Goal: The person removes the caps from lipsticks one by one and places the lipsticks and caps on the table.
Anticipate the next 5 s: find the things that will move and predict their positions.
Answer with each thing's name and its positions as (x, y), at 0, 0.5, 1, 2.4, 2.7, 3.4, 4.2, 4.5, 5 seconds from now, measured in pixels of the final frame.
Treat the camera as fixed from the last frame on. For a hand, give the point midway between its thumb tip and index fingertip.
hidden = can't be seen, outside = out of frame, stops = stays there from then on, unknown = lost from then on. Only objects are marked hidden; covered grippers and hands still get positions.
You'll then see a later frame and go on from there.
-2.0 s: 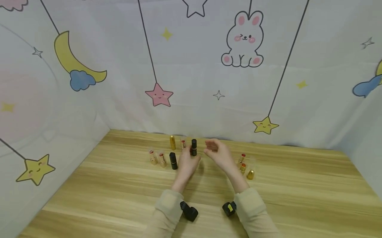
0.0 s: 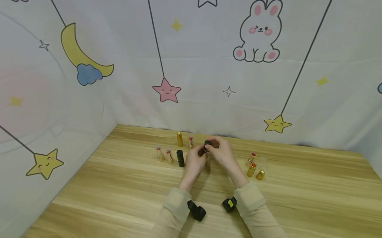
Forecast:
pink lipstick in black tube: (202, 151) (204, 150) (206, 149) (226, 160) (231, 164) (243, 175) (248, 182) (250, 184) (252, 185)
round black lipstick cap: (207, 143) (209, 142) (211, 140) (229, 147) (236, 150) (248, 161) (260, 166) (267, 172) (269, 182)
left hand: (205, 149) (206, 148) (208, 148) (225, 155) (231, 159) (241, 170) (246, 178) (247, 181) (248, 182)
right hand: (203, 142) (205, 140) (207, 139) (225, 143) (231, 145) (243, 155) (253, 159) (259, 166) (262, 178)

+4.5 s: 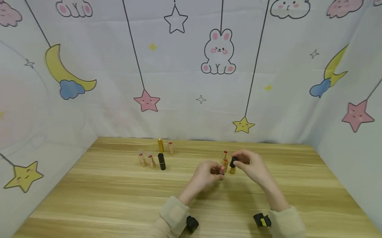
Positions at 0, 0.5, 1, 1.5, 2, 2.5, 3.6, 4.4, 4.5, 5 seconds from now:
round black lipstick cap: (234, 162) (237, 171) (237, 174) (236, 176) (237, 177) stops
left hand: (220, 173) (222, 174) (224, 176) (223, 177) (223, 177) (223, 177) (204, 174) (168, 175) (163, 173) (157, 165)
right hand: (228, 158) (232, 169) (232, 171) (231, 175) (232, 176) (232, 177) (219, 163) (188, 161) (185, 161) (174, 158)

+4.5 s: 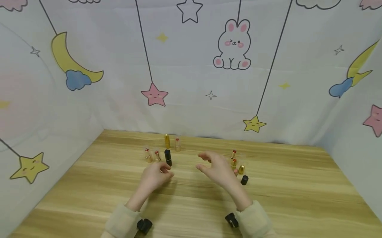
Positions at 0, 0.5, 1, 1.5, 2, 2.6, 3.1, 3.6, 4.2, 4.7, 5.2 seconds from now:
black lipstick with gold rim: (169, 162) (169, 162) (168, 163) (172, 165) (172, 166) (174, 168) (177, 168) (183, 169) (194, 172) (212, 179) (227, 185)
faceted black lipstick cap: (168, 154) (168, 154) (167, 154) (173, 156) (174, 157) (175, 158) (177, 157) (184, 156) (200, 157) (222, 161) (243, 175)
left hand: (170, 170) (164, 162) (165, 161) (172, 162) (173, 165) (174, 164) (176, 165) (182, 168) (193, 173) (210, 181) (224, 186)
right hand: (193, 159) (181, 156) (171, 153) (170, 155) (169, 157) (169, 157) (172, 156) (177, 155) (193, 154) (215, 158) (234, 173)

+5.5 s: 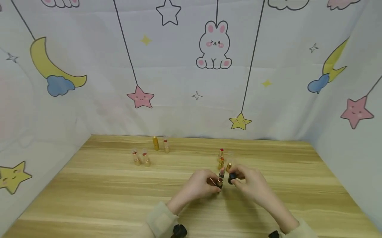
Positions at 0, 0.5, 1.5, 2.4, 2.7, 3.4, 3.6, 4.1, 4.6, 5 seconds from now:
faceted black lipstick cap: (233, 178) (236, 185) (238, 189) stops
left hand: (217, 186) (219, 187) (220, 189) (218, 189) (212, 186) (190, 169) (180, 162) (166, 155) (163, 152) (163, 150)
right hand: (226, 175) (229, 183) (231, 189) (230, 187) (230, 186) (225, 159) (213, 151) (184, 146) (174, 141) (167, 140)

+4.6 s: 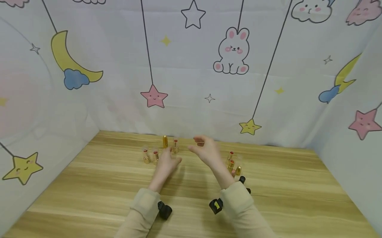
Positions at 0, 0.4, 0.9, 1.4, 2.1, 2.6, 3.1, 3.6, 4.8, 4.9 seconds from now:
red lipstick in rose-gold tube: (175, 147) (175, 147) (174, 148) (174, 148) (175, 149) (176, 149) (180, 149) (185, 149) (200, 153) (200, 154)
clear plastic lipstick cap: (175, 141) (176, 141) (175, 140) (175, 141) (177, 142) (179, 142) (183, 140) (191, 136) (211, 147) (211, 148)
left hand: (174, 152) (174, 150) (174, 148) (174, 149) (175, 151) (177, 153) (180, 152) (183, 152) (198, 157) (198, 157)
right hand: (187, 141) (179, 139) (175, 137) (171, 139) (173, 141) (174, 140) (179, 138) (186, 133) (207, 148) (208, 150)

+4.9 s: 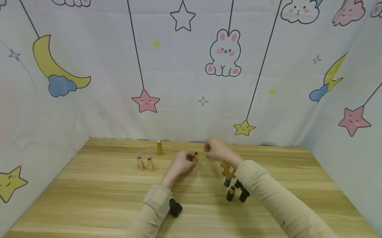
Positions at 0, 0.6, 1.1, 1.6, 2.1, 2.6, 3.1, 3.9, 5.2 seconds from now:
clear plastic lipstick cap: (207, 151) (206, 156) (207, 158) stops
left hand: (194, 161) (195, 162) (194, 163) (190, 159) (180, 158) (170, 152) (168, 149) (170, 155) (146, 168)
right hand: (203, 153) (204, 156) (204, 156) (203, 155) (201, 147) (179, 139) (169, 141) (158, 145) (144, 158)

